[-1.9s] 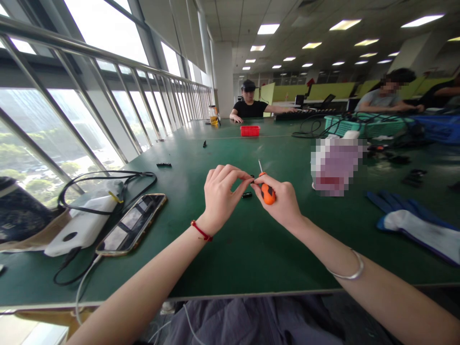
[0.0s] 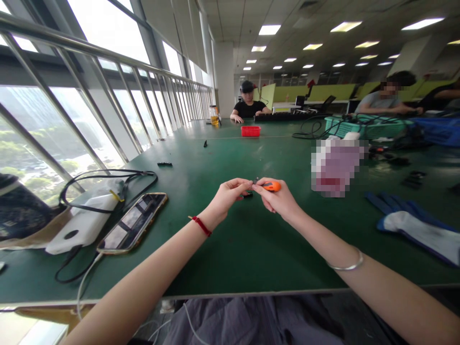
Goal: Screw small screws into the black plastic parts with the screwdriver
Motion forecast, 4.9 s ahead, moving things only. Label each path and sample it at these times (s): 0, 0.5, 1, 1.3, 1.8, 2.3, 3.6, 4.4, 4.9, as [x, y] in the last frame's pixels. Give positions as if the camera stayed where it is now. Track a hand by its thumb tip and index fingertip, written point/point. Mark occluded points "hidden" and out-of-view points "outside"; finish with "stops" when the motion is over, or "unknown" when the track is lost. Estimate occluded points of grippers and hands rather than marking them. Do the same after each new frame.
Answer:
orange and black screwdriver: [270, 186] [270, 186] [270, 186] [266, 189] [267, 188] [269, 187] [279, 180] [274, 185] [273, 186]
oblong black plastic part: [248, 196] [248, 196] [248, 196] [248, 196] [247, 194] [248, 194] [246, 194] [178, 186] [179, 186]
left hand: [254, 184]/[253, 187] [255, 184]/[252, 186] [254, 186]/[252, 189] [252, 186]/[249, 189] [253, 189]/[248, 191] [251, 190]/[250, 188] [243, 197]/[244, 197] [177, 183]/[173, 183] [177, 186]/[173, 186]
right hand: [251, 187]/[255, 192] [253, 187]/[253, 192] [252, 187]/[258, 196] [249, 191]/[250, 193] [255, 191]/[252, 183] [255, 190]/[254, 188] [269, 180]/[266, 181] [264, 187]/[261, 187] [263, 188]/[260, 188]

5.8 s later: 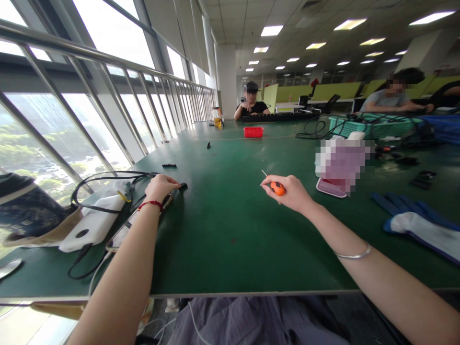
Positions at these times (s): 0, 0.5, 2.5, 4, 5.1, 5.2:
orange and black screwdriver: [275, 187] [285, 178] hidden [264, 163] stops
oblong black plastic part: [183, 187] [183, 188] [251, 196] stops
left hand: [180, 187]/[177, 187] [185, 186]/[181, 187] [251, 198]/[254, 197] [250, 202]/[251, 181] [248, 198]/[251, 190] [248, 198]/[251, 190]
right hand: [265, 189]/[263, 190] [270, 175]/[268, 179] unknown

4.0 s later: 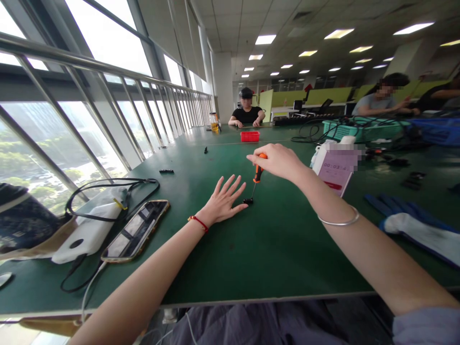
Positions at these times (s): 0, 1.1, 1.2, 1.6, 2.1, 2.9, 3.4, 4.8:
left hand: [247, 207]/[248, 185] [246, 203]/[249, 194] [246, 203]/[249, 194] [244, 203]/[246, 195] [243, 203]/[242, 202] stops

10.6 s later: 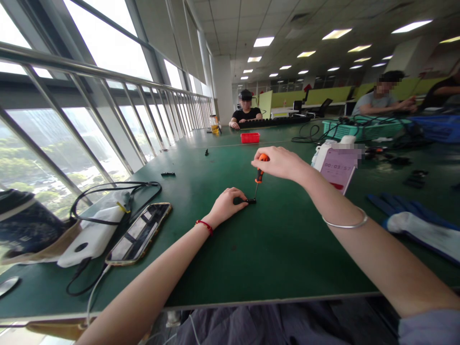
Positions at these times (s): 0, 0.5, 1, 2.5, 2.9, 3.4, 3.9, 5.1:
orange and black screwdriver: [261, 170] [263, 171] [261, 171] [256, 172] stops
right hand: [254, 162]/[258, 166] [252, 163]/[260, 170] [255, 165]/[257, 165] [250, 165]/[255, 171] [242, 166]/[249, 167] [244, 166]/[249, 166] [244, 168]/[249, 170] [246, 164]/[251, 165]

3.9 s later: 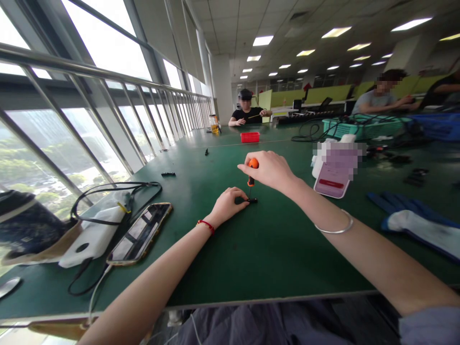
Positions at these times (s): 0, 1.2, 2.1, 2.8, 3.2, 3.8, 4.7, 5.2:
orange and black screwdriver: [252, 172] [254, 171] [252, 172] [253, 173] [259, 164] [258, 192] [255, 195] [255, 195]
right hand: [244, 167]/[249, 169] [246, 163]/[251, 165] [246, 170]/[248, 163] [243, 169]/[248, 169] [249, 157]/[252, 170] [254, 200]/[254, 196] [252, 202]/[251, 200] [252, 202]/[250, 200]

